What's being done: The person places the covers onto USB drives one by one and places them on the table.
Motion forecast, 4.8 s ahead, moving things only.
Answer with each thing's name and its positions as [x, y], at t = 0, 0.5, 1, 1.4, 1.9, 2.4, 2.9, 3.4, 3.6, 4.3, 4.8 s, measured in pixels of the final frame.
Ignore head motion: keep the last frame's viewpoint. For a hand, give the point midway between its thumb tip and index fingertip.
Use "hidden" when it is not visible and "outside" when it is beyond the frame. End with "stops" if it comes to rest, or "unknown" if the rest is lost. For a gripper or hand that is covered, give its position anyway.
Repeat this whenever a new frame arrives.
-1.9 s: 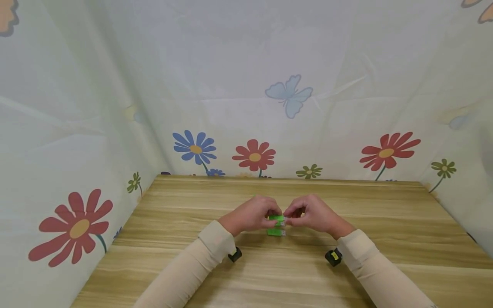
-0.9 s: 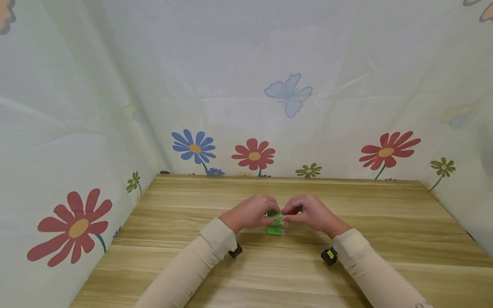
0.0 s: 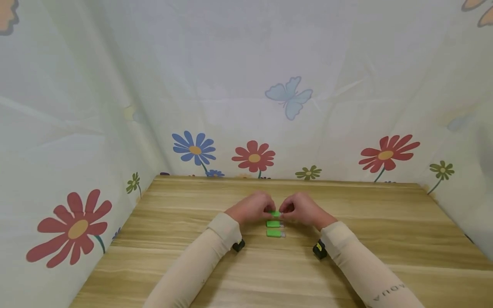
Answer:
left hand: [278, 214] [277, 216] [276, 216] [276, 216] [277, 216] [275, 215] [269, 209] [262, 196] stops
right hand: [282, 213] [282, 216] [282, 216] [282, 216] [283, 216] [282, 215] [282, 214] [294, 195] [300, 196] [300, 200] [301, 201]

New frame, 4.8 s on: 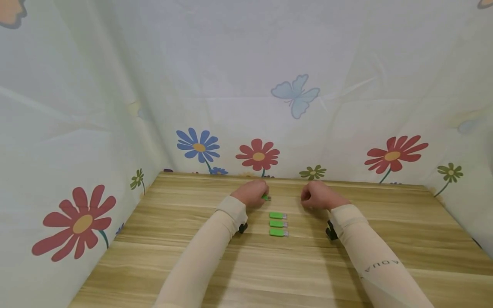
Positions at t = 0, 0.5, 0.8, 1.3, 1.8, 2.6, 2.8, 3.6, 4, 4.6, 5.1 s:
green USB drive: [265, 198] [264, 198] [264, 198] [263, 197] [261, 198] [270, 207] [270, 211] [274, 222] stops
clear plastic USB cap: hidden hidden hidden hidden hidden [295, 210] [293, 213] [288, 223] stops
left hand: [267, 199] [266, 198] [264, 199] [266, 198] [265, 199] [275, 207] [275, 211] [278, 223] stops
right hand: [305, 201] [308, 202] [308, 203] [311, 201] [308, 203] [298, 211] [296, 214] [290, 224] stops

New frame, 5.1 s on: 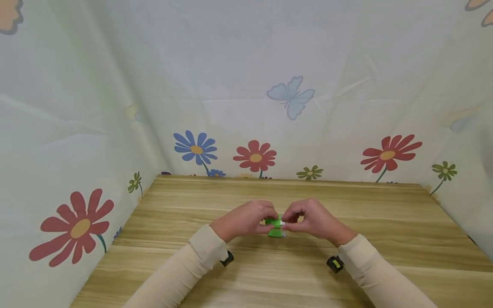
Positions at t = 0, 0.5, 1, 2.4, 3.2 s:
green USB drive: [274, 222] [274, 221] [276, 209] stops
clear plastic USB cap: [283, 223] [282, 222] [284, 209] stops
left hand: [279, 224] [279, 223] [280, 210] [275, 208] [273, 208]
right hand: [284, 224] [284, 223] [285, 210] stops

